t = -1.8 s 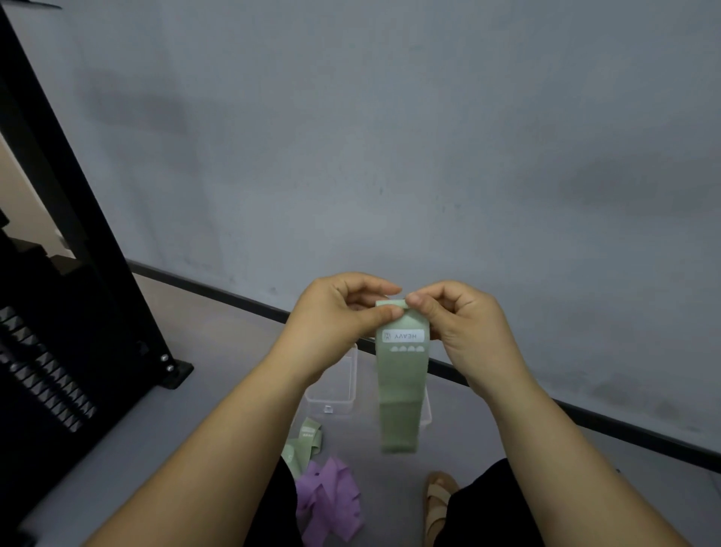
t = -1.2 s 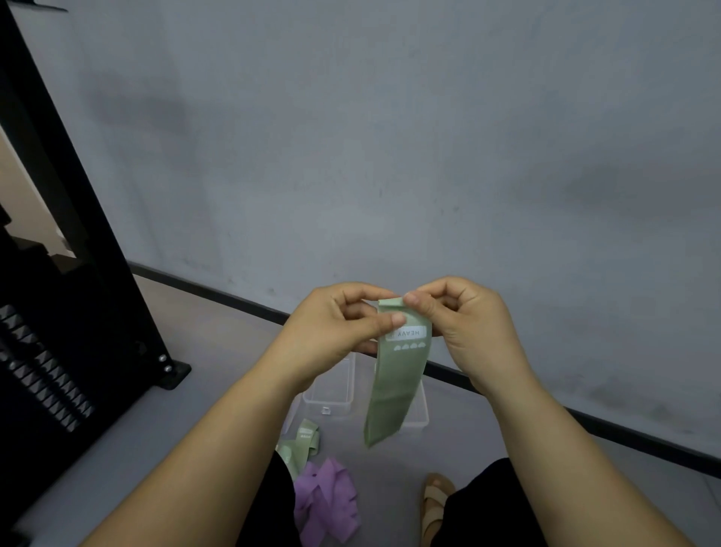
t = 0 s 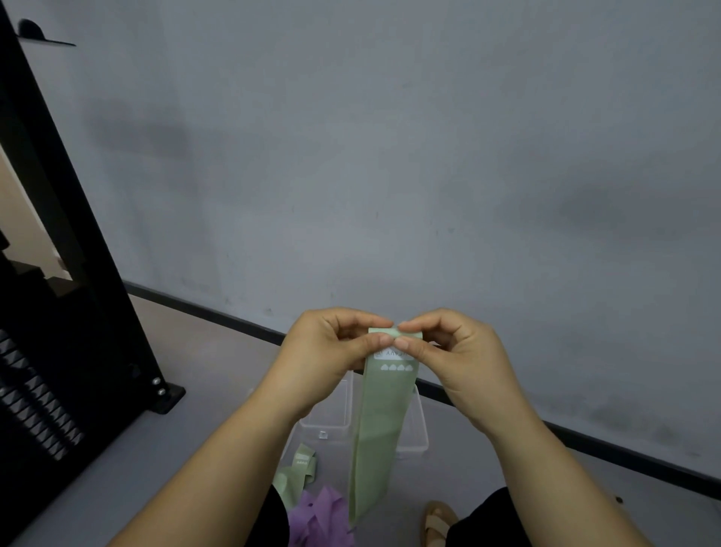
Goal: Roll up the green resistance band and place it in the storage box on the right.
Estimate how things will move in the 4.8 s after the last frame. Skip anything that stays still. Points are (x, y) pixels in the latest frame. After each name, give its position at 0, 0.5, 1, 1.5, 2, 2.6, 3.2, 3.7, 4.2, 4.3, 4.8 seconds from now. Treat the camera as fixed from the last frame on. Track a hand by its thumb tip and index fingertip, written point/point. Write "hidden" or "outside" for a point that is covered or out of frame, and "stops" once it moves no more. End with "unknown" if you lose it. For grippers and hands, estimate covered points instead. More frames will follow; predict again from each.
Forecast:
green resistance band: (383, 404) (386, 382) (384, 403) (375, 397) (380, 394) (371, 405) (370, 429) (380, 433) (383, 420) (382, 421) (370, 434)
left hand: (391, 337)/(395, 325) (389, 337)/(394, 323) (392, 344)/(394, 326) (393, 348)/(394, 329) (385, 350)/(392, 330) (377, 348)/(377, 327) (388, 385)/(385, 349) (397, 405)/(397, 368) (397, 409)/(404, 411) (390, 403)/(410, 402) (415, 406)/(402, 410)
right hand: (392, 340)/(399, 331) (402, 331)/(394, 328) (395, 339)/(398, 327) (392, 347)/(393, 333) (390, 340)/(389, 333) (385, 354)/(392, 338) (403, 436)/(356, 357) (414, 460)/(363, 388) (425, 448)/(385, 373) (428, 449)/(386, 371) (405, 440)/(369, 378)

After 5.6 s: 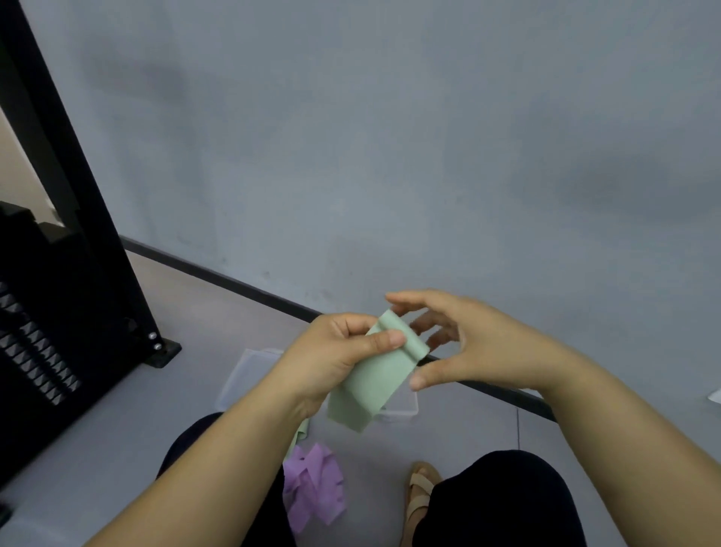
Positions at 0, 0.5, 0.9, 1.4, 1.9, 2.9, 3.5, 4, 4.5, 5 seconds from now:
green resistance band: (380, 367) (373, 355) (387, 356) (382, 354) (375, 355) (366, 412) (370, 399) (363, 379) (375, 388) (374, 403)
left hand: (409, 340)/(406, 344) (384, 304)/(387, 295) (385, 306)/(391, 296) (382, 321)/(385, 292) (383, 313)/(378, 297) (388, 374)/(400, 359) (392, 372)/(400, 386) (388, 341)/(405, 350) (406, 367)/(407, 361) (409, 383)/(414, 375)
right hand: (400, 381)/(381, 302) (393, 296)/(389, 296) (391, 308)/(391, 293) (400, 300)/(387, 303) (388, 317)/(388, 299) (399, 420)/(351, 345) (413, 408)/(370, 334) (397, 392)/(371, 327) (398, 406)/(369, 346) (404, 418)/(369, 355)

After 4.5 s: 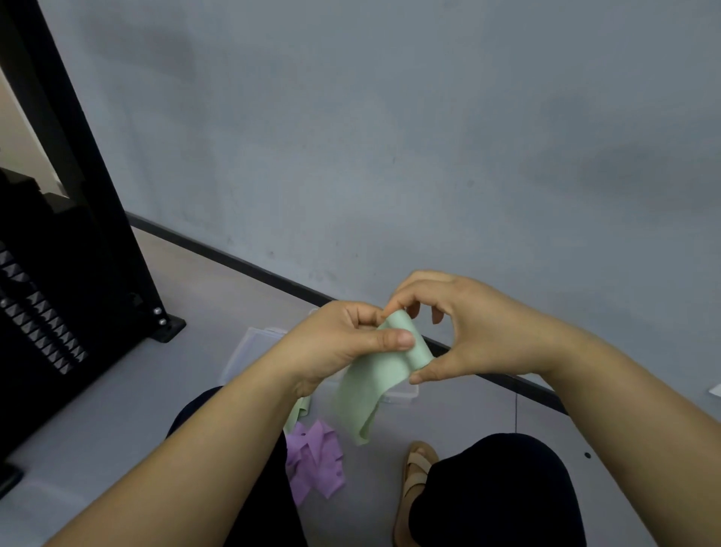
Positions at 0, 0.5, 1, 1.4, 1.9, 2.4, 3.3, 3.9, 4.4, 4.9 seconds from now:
green resistance band: (383, 364) (382, 379) (375, 362) (380, 352) (393, 333) (396, 337) (390, 355) (387, 350) stops
left hand: (417, 344)/(416, 339) (419, 360)/(423, 353) (408, 343)/(406, 343) (411, 328)/(406, 330) (398, 307)/(396, 287) (395, 306)/(395, 293) (396, 331)/(398, 294) (392, 329)/(387, 301) (395, 333)/(390, 299) (390, 336)/(387, 307)
right hand: (406, 383)/(378, 322) (412, 395)/(378, 331) (398, 379)/(373, 312) (400, 375)/(379, 290) (418, 286)/(400, 289) (405, 304)/(401, 290) (406, 313)/(399, 300) (404, 323)/(396, 299) (404, 323)/(395, 310) (397, 335)/(394, 312)

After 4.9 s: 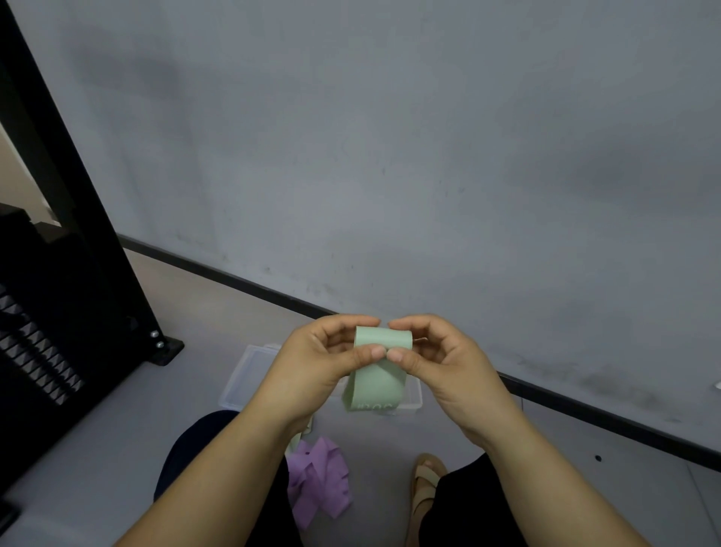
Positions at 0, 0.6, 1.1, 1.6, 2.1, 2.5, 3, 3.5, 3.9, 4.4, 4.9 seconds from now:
green resistance band: (380, 367) (378, 361) (365, 393) (365, 410) (372, 398) (372, 402) (374, 401) (375, 405) (377, 410) (369, 372) (374, 369)
left hand: (384, 355)/(381, 324) (383, 346)/(374, 322) (391, 377)/(403, 360) (386, 391)/(408, 377) (376, 400)/(390, 402) (371, 399)/(387, 405) (373, 391)/(378, 385) (394, 390)/(391, 393) (403, 398)/(396, 399) (382, 352)/(391, 357) (376, 376)/(382, 363)
right hand: (390, 354)/(386, 329) (390, 343)/(389, 324) (391, 414)/(356, 324) (391, 438)/(351, 357) (393, 424)/(363, 340) (397, 429)/(366, 359) (396, 422)/(367, 367) (389, 446)/(361, 368) (388, 443)/(371, 374) (396, 347)/(380, 348) (394, 340)/(384, 350)

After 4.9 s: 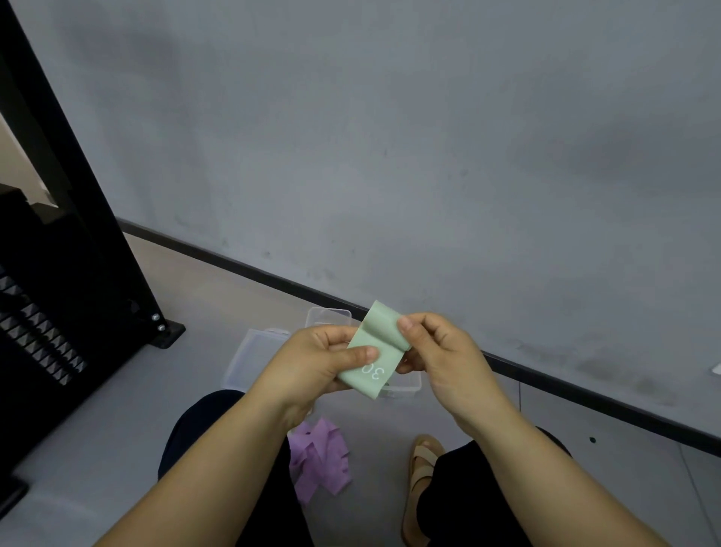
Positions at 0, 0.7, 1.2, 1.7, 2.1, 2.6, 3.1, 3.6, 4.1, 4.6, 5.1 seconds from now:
green resistance band: (375, 347) (378, 347) (373, 350) (375, 346) (374, 347) (377, 352) (378, 359) (378, 359) (393, 343) (415, 362) (404, 375)
left hand: (378, 355)/(384, 342) (373, 353)/(387, 338) (370, 342)/(384, 335) (371, 351)/(380, 330) (370, 344)/(377, 336) (376, 364)/(376, 335) (386, 382)/(391, 348) (386, 381)/(382, 352) (398, 360)/(396, 337) (390, 365)/(384, 364) (373, 373)/(366, 378)
right hand: (396, 319)/(386, 329) (372, 350)/(377, 317) (385, 334)/(378, 325) (387, 338)/(376, 334) (384, 351)/(373, 327) (381, 338)/(378, 348) (370, 368)/(377, 344) (382, 374)/(382, 342) (396, 349)/(395, 331) (415, 360)/(418, 355) (403, 376)/(403, 366)

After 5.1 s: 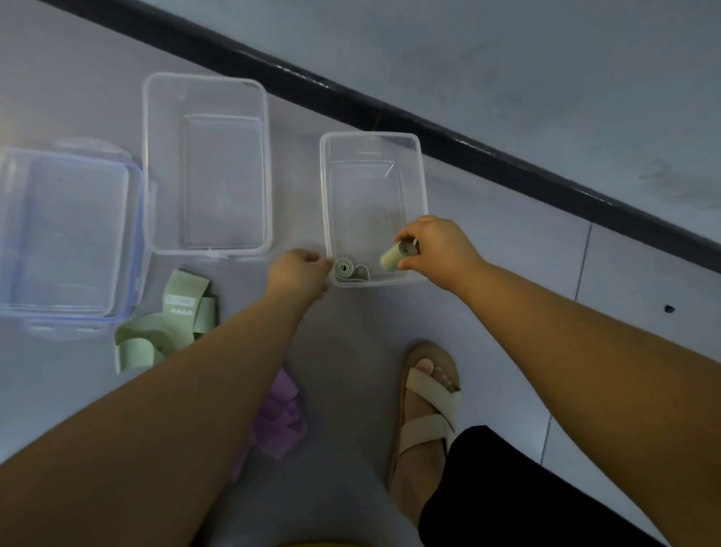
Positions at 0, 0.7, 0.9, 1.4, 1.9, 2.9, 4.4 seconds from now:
green resistance band: (398, 255) (380, 266) (379, 266) (379, 267) (378, 267) (375, 269) hidden
green resistance band: (169, 325) (169, 325) (169, 325) (169, 325) (169, 325) (184, 317) hidden
left hand: (332, 258)/(318, 259) (332, 264)/(333, 261) (332, 265)/(333, 262) (333, 263)/(333, 260) (333, 260)/(332, 260) (207, 317)/(189, 292) unknown
right hand: (398, 262)/(397, 235) (389, 264)/(372, 253) (385, 263)/(369, 254) (381, 264)/(364, 234) (380, 258)/(373, 245) (251, 382)/(256, 355) unknown

